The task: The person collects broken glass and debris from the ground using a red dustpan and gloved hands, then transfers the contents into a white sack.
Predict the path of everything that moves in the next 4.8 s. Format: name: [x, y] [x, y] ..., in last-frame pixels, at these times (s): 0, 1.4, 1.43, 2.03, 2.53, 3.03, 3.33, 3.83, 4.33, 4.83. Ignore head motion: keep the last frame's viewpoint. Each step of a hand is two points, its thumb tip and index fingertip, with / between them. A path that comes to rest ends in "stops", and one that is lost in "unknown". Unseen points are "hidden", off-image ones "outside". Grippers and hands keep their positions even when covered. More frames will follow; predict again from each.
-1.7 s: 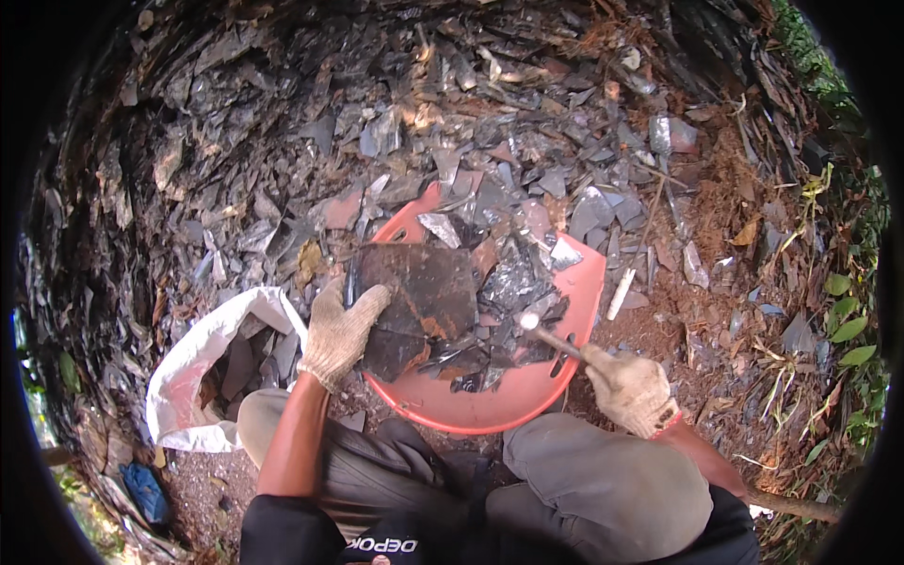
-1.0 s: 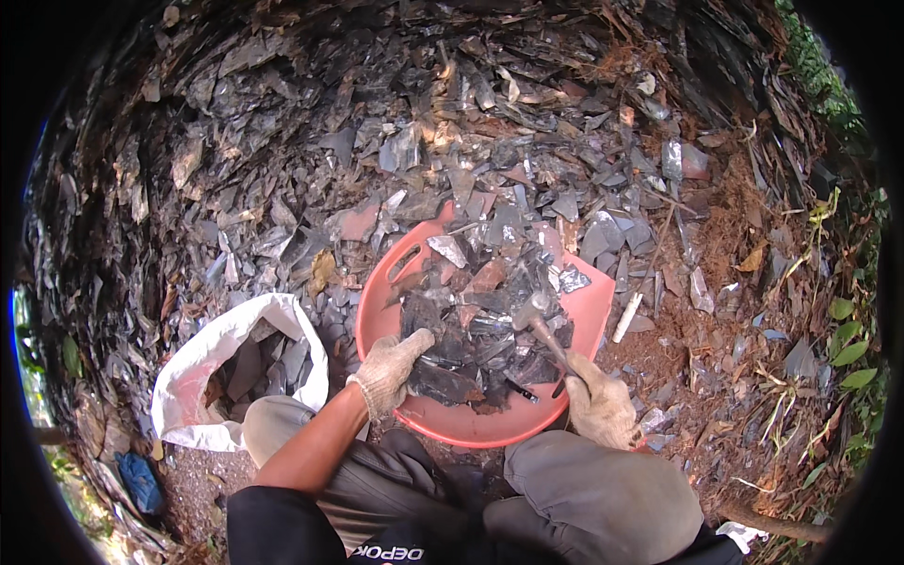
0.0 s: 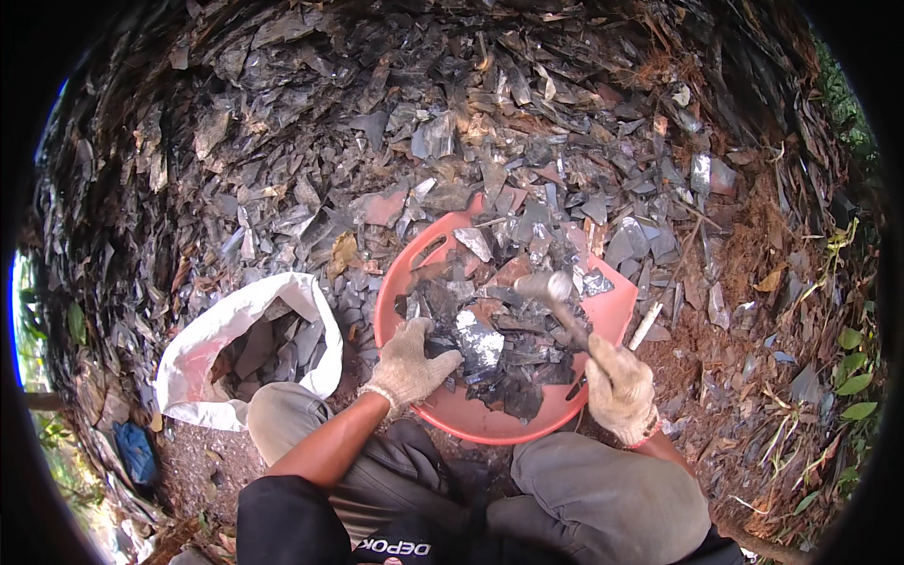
small metal hammer: [573, 325] [643, 304] [642, 305] [647, 306] [646, 308] [647, 309] [647, 311] [650, 307] [645, 305] [557, 325]
dirt-stained glass slab: hidden hidden hidden hidden hidden hidden [545, 139] [570, 135] [507, 289] [493, 347]
left hand: [453, 358]/[426, 332] [461, 152]/[425, 126] [456, 156]/[426, 131] [529, 133]/[523, 122] [567, 244]/[551, 208] [515, 151]/[532, 136] [509, 139]/[536, 128] [534, 129]/[539, 127] [504, 290]/[509, 284] [489, 313]/[481, 313]
right hand: [590, 363]/[586, 339] [646, 334]/[642, 329] [644, 338]/[639, 333] [648, 332]/[644, 328] [648, 332]/[646, 330] [648, 332]/[647, 330] [648, 332]/[646, 330] [651, 329]/[648, 329] [646, 337]/[640, 332] [583, 352]/[578, 339]

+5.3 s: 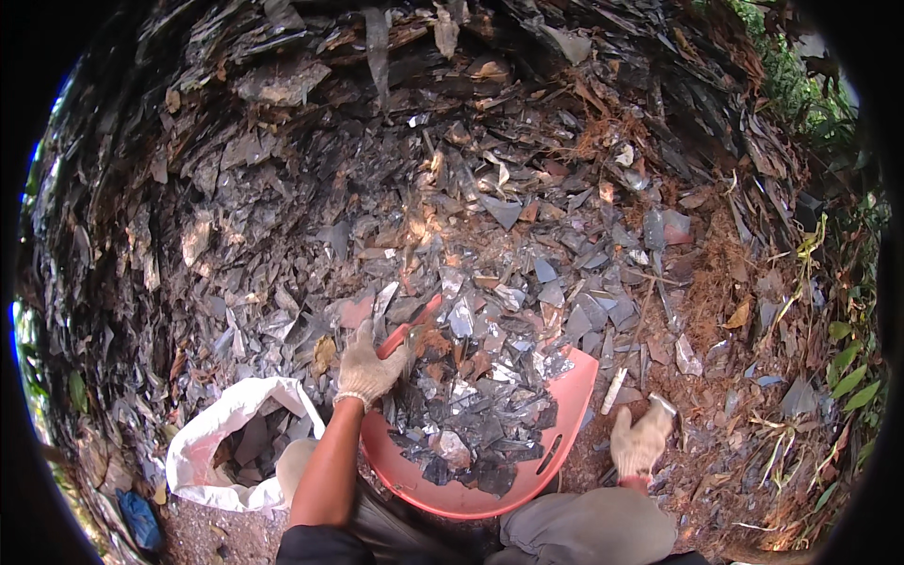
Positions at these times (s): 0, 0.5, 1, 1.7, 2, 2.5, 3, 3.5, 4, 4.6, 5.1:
red plastic dustpan: [473, 421] [473, 421] [473, 421] [473, 421] [465, 436] [475, 448] [469, 458] [468, 457] [472, 433] stops
T-shaped metal rake with white handle: [637, 332] [629, 292] [558, 278] [536, 334] [625, 305] [547, 339] [584, 343] [555, 364] [566, 373] hidden hidden
curved grey glass piece: hidden hidden hidden hidden hidden hidden hidden hidden hidden [540, 307] [519, 332]
heap of broken glass shards: [473, 410] [478, 413] [478, 399] [461, 383] [469, 423] [472, 425] [465, 439] [464, 424] stops
left hand: [406, 350]/[367, 321] [477, 363]/[438, 317] [479, 434]/[430, 392] [435, 527]/[413, 486] [382, 392]/[366, 405] [387, 448]/[380, 462] [392, 468]/[368, 471] [402, 480]/[376, 484] [483, 323]/[469, 291] [546, 302]/[544, 301] [470, 346]/[493, 322]
right hand: [629, 413]/[661, 400] [629, 346]/[632, 350] [554, 327]/[572, 313] [514, 376]/[534, 381] [583, 326]/[596, 337] [521, 379]/[543, 379] [544, 393]/[563, 403] [521, 429]/[541, 414] [541, 372]/[548, 371] [660, 483]/[679, 497] [643, 457]/[647, 460]

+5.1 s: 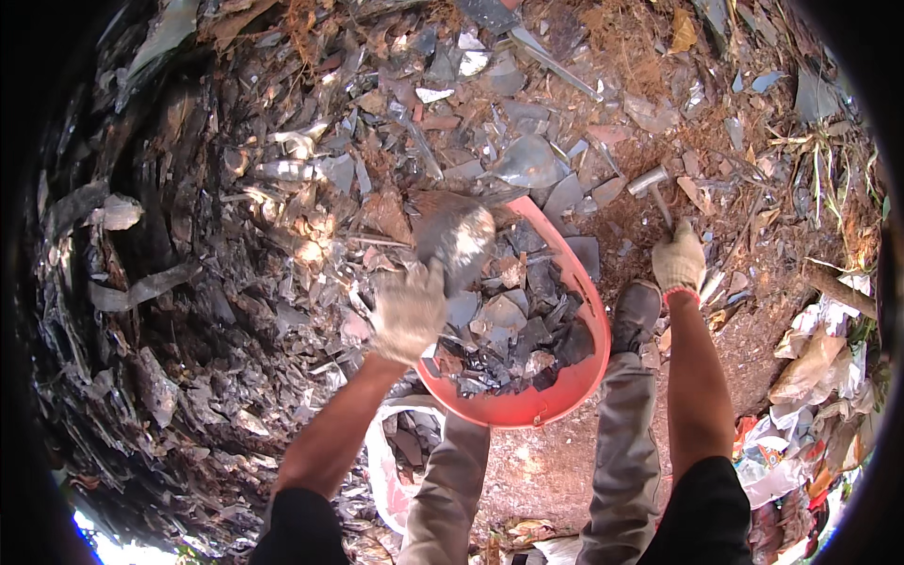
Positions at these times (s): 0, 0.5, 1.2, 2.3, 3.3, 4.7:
red plastic dustpan: [506, 319] [506, 319] [506, 319] [506, 319] [506, 319] [527, 366]
small metal hammer: [664, 212] [563, 380] [658, 254] stops
T-shaped metal rake with white handle: hidden hidden hidden [417, 232] [513, 407] [682, 164]
curved grey glass piece: [455, 240] [509, 352] hidden hidden hidden hidden
heap of broken glass shards: [506, 319] [506, 319] [506, 319] [486, 314] [492, 329] [518, 351]
left hand: [431, 296]/[427, 259] [521, 397]/[523, 384] [418, 335]/[400, 325] [408, 257]/[349, 217] [522, 394]/[489, 371] [444, 362]/[458, 372]
right hand: [669, 232]/[676, 229] [574, 391]/[584, 390] [702, 274]/[710, 280] [440, 293]/[447, 285] [535, 451]/[549, 440] [599, 301]/[611, 325]

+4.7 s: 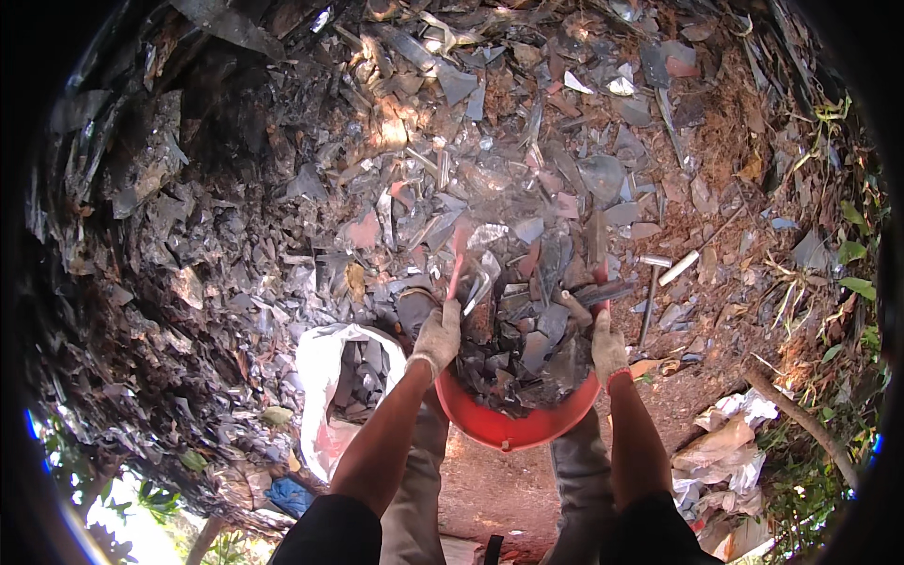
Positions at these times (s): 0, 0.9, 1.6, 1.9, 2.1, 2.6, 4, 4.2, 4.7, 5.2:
red plastic dustpan: [523, 339] [526, 330] [419, 399] [409, 384] [421, 380] [430, 378] [334, 460] [336, 461] [508, 163] [456, 250]
white woven sack with red print: [349, 395] [349, 395] [349, 395] [349, 395] [319, 391] [302, 432] [275, 464] [284, 455] [316, 427] [345, 394]
heap of broken glass shards: [523, 322] [515, 307] [403, 404] [395, 388] [402, 389] [407, 385] [285, 479] [289, 476] [346, 419] [364, 392]
left hand: [452, 303]/[448, 320] [422, 377]/[442, 389] [413, 444]/[431, 442] [398, 428]/[429, 419] [353, 416]/[369, 418] [373, 438]/[349, 421] [288, 468]/[303, 466] [295, 459]/[308, 456] [383, 453]/[401, 443] [371, 444]/[385, 439]
right hand: [606, 310]/[596, 337] [627, 323]/[634, 306] [394, 342]/[431, 330] [366, 326]/[401, 304] [373, 333]/[408, 313] [390, 348]/[419, 328] [278, 527]/[280, 507] [248, 544]/[256, 521] [636, 311]/[637, 300] [345, 339]/[351, 301]

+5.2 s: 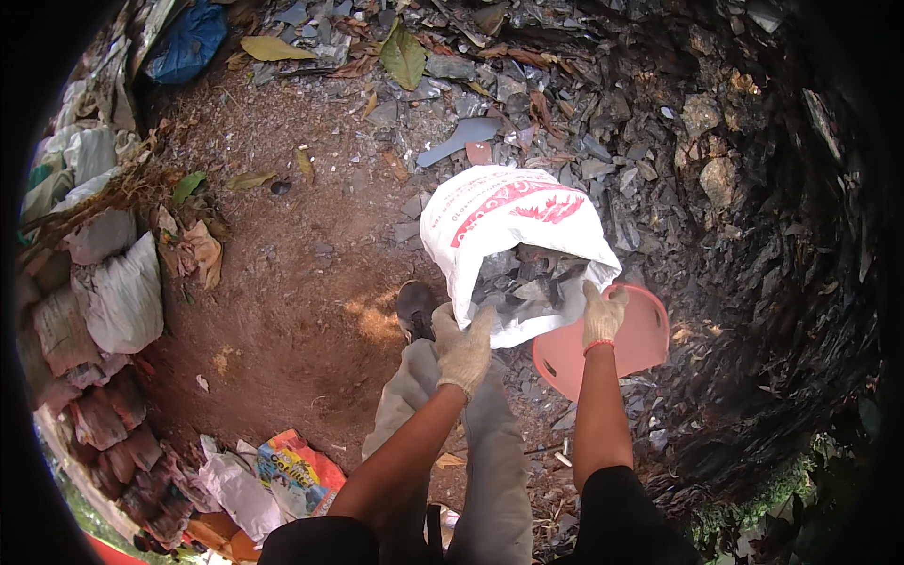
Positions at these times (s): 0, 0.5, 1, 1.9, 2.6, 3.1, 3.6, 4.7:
white woven sack with red print: [517, 254] [522, 248] [387, 339] [193, 368] [55, 403] [51, 340] [47, 339] [58, 379]
heap of broken glass shards: [525, 285] [449, 317] [334, 362] [182, 376] [53, 415] [54, 346] [52, 351] hidden
left hand: [479, 311]/[464, 311] [516, 334]/[507, 324] [286, 408]/[302, 385] [189, 422]/[204, 420] unknown
right hand: [590, 283]/[608, 286] [587, 282]/[582, 281] [439, 397]/[440, 341] [186, 378]/[192, 374] unknown

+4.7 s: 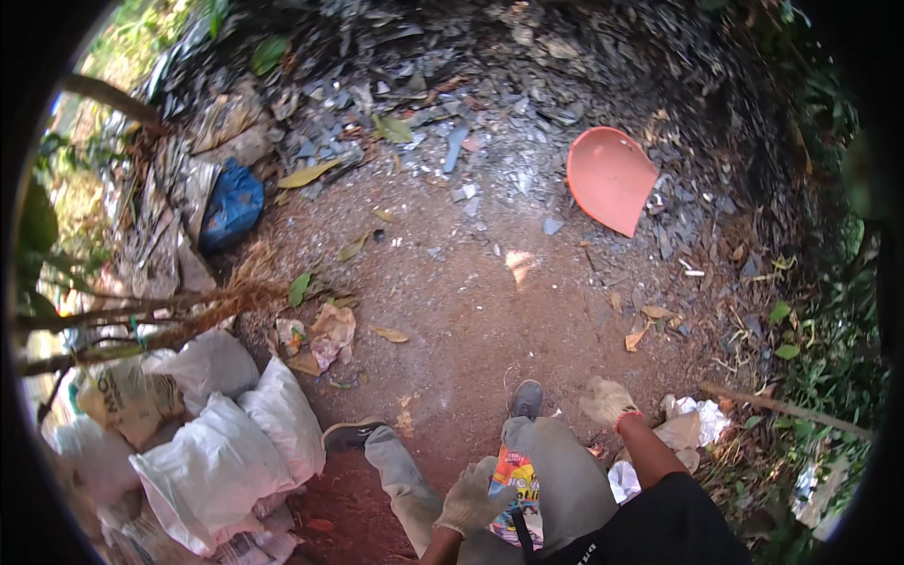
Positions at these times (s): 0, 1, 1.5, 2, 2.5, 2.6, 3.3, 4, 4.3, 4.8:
red plastic dustpan: [612, 178] [630, 175] [690, 247] [697, 250] [666, 241] [662, 238] [649, 247] stops
left hand: [511, 490]/[488, 462] [521, 209]/[513, 204] [633, 284]/[616, 273] [623, 304]/[618, 314] [603, 241]/[599, 250] [603, 235]/[599, 242] [629, 204]/[618, 187] [580, 204]/[569, 191] [557, 207]/[546, 195] [557, 204]/[543, 192]
right hand: [584, 401]/[594, 393] [592, 243]/[596, 250] [682, 320]/[682, 326] [702, 294]/[702, 298] [676, 286]/[674, 290] [676, 273]/[674, 276] [654, 297]/[662, 296] [685, 279]/[690, 288] [680, 268]/[697, 272] [677, 272]/[691, 273]

